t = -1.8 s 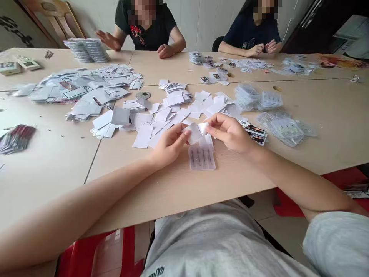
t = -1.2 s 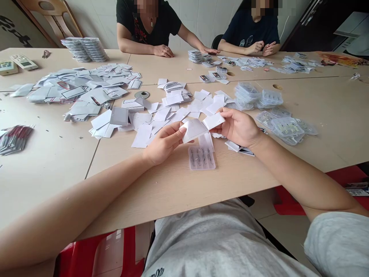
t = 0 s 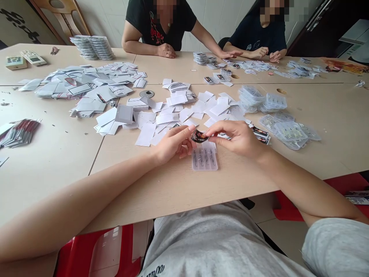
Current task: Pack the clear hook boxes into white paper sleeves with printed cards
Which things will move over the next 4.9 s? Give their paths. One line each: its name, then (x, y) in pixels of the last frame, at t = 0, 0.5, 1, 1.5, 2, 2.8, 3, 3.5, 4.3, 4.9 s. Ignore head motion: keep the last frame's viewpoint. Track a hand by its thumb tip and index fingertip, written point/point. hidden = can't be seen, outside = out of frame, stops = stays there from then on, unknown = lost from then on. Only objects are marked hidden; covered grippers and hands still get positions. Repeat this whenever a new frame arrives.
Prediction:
clear plastic hook box: (205, 159) (205, 159) (205, 159) (205, 159) (205, 159) (205, 159) (205, 159) (198, 145) (200, 149) (195, 142)
black printed label: (199, 136) (202, 136) (204, 133) (200, 134) (200, 135) (200, 132) (208, 126) (217, 122) (211, 132) (202, 135)
left hand: (196, 126)/(196, 139) (199, 133)/(193, 140) (199, 139)/(195, 139) (193, 132)/(190, 130) (192, 134)/(188, 134) (193, 135)/(189, 131) (198, 141)/(189, 129) (199, 157)/(196, 134) (201, 160)/(201, 136) (202, 153)/(192, 129)
right hand: (210, 140)/(206, 137) (218, 144)/(203, 137) (212, 135)/(210, 133) (210, 140)/(210, 138) (208, 140)/(210, 138) (206, 130)/(208, 132) (211, 126)/(213, 130) (214, 124)/(216, 125) (209, 133)/(204, 134) (203, 134)/(203, 137)

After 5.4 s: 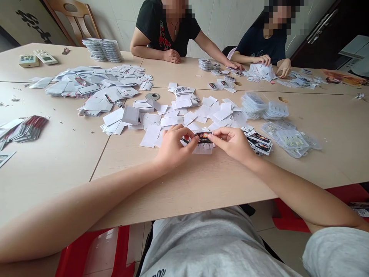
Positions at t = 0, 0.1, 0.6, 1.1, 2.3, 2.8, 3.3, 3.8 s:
left hand: (198, 138)/(194, 144) (196, 136)/(191, 143) (197, 137)/(191, 144) (197, 137)/(191, 144) (196, 137)/(191, 144) (196, 138)/(191, 144) (194, 136)/(189, 142) (197, 132)/(187, 137)
right hand: (208, 137)/(209, 141) (209, 136)/(210, 141) (209, 137)/(217, 144) (210, 138)/(219, 145) (210, 138)/(220, 144) (210, 138)/(220, 144) (210, 137)/(226, 146) (216, 132)/(233, 141)

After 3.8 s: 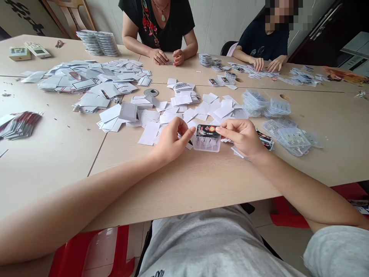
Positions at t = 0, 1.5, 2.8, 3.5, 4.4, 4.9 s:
clear plastic hook box: hidden hidden (254, 98) (243, 104) (204, 163) (204, 157)
black printed label: hidden hidden (181, 133) (181, 133) (186, 139) (185, 142)
left hand: (196, 129)/(187, 134) (203, 132)/(198, 142) (210, 144)/(209, 148) (208, 170)/(211, 173) (193, 141)/(188, 140) (186, 144)/(183, 143)
right hand: (217, 130)/(234, 139) (211, 140)/(212, 140) (248, 103)/(256, 89) (240, 106)/(247, 104) (214, 180)/(205, 170) (211, 162)/(205, 160)

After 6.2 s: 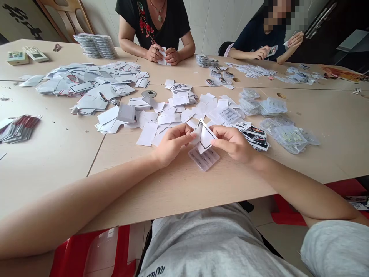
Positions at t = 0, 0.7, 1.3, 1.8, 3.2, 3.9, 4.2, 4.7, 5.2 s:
clear plastic hook box: (204, 157) (204, 157) (204, 157) (204, 157) (200, 139) (200, 139) (200, 141) (202, 140) (201, 138)
black printed label: (205, 136) (211, 121) (200, 136) (202, 135) (207, 136) (203, 134) (201, 135) (201, 134) (200, 130)
white backing paper: (196, 135) (186, 129) hidden hidden hidden hidden hidden hidden hidden
left hand: (197, 134)/(186, 140) (186, 129)/(180, 131) (207, 156)/(202, 138) (201, 135)/(193, 146) (194, 148)/(194, 131) (193, 135)/(189, 139) (202, 134)/(189, 142) (195, 135)/(190, 142) (191, 130)/(187, 135)
right hand: (211, 142)/(220, 145) (220, 121)/(223, 127) (197, 153)/(190, 126) (205, 134)/(199, 135) (206, 135)/(207, 136) (205, 134)/(205, 135) (204, 135)/(205, 137) (206, 133)/(205, 134) (205, 130)/(208, 134)

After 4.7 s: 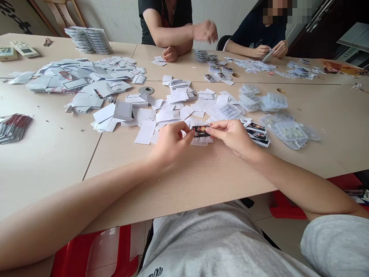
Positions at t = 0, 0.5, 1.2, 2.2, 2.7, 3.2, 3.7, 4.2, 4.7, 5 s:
black printed label: (201, 132) (199, 128) (193, 127) (197, 128) (199, 126) (199, 127) (200, 131) stops
left hand: (194, 132)/(189, 140) (190, 128)/(187, 133) (195, 128)/(186, 133) (191, 128)/(186, 134) (194, 126)/(188, 132) (195, 129)/(188, 133) (195, 130)/(188, 135) stops
right hand: (205, 130)/(204, 131) (204, 127)/(207, 132) (207, 131)/(207, 127) (206, 129)/(208, 135) (207, 128)/(210, 134) (205, 129)/(209, 134) (206, 128)/(212, 137) (206, 129)/(216, 138) stops

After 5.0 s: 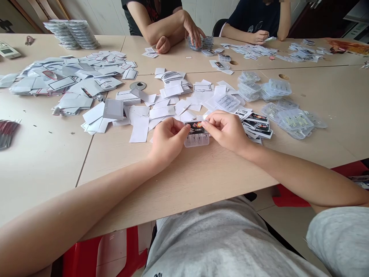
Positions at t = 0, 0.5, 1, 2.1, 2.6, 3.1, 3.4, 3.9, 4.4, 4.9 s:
clear plastic hook box: (197, 136) (197, 137) (196, 136) (198, 137) (199, 133) (198, 133) (197, 135) (197, 138) (198, 143) (193, 72)
black printed label: (196, 128) (196, 127) (196, 127) (197, 127) (198, 122) (198, 124) (198, 125) (199, 128) (202, 134) (190, 69)
left hand: (191, 127)/(183, 133) (191, 127)/(183, 133) (190, 127)/(183, 133) (190, 127)/(183, 133) (191, 122)/(174, 121) (193, 116)/(196, 131) (193, 121)/(190, 136) (196, 124)/(191, 138) (201, 129)/(189, 143) (194, 123)/(197, 136)
right hand: (203, 123)/(216, 133) (203, 123)/(215, 133) (203, 123)/(217, 133) (204, 124)/(219, 133) (207, 119)/(227, 129) (206, 120)/(227, 130) (208, 116)/(223, 126) (201, 140)/(200, 134) (203, 123)/(207, 141) (231, 80)/(231, 81)

